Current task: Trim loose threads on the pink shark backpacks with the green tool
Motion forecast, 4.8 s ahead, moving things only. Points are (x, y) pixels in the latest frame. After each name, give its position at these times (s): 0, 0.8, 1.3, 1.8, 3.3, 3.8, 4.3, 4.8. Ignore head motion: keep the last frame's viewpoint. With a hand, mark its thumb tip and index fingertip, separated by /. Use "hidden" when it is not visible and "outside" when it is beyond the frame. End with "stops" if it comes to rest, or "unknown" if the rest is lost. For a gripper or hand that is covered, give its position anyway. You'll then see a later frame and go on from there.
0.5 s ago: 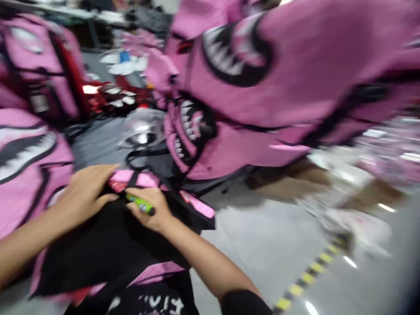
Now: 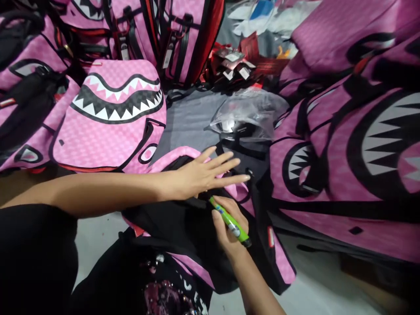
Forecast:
green thread-trimming tool: (230, 222) (227, 199) (220, 198) (211, 195) (214, 197) (212, 199) (196, 209) (195, 204)
pink backpack with black back panel: (203, 223) (198, 218) (198, 214) (195, 213) (198, 213) (199, 217) (196, 229) (196, 226)
left hand: (200, 188)/(241, 171) (205, 175)/(224, 158) (198, 170)/(220, 153) (198, 168)/(220, 153) (197, 168)/(218, 153) (187, 179)/(213, 150) (166, 171)/(200, 151) (167, 172)/(201, 152)
right hand: (215, 210)/(212, 199) (212, 201)/(207, 191) (210, 196)/(206, 187) (202, 193)/(200, 186) (201, 190)/(203, 185) (198, 191)/(199, 189) (187, 204)/(187, 200) (186, 201)/(186, 195)

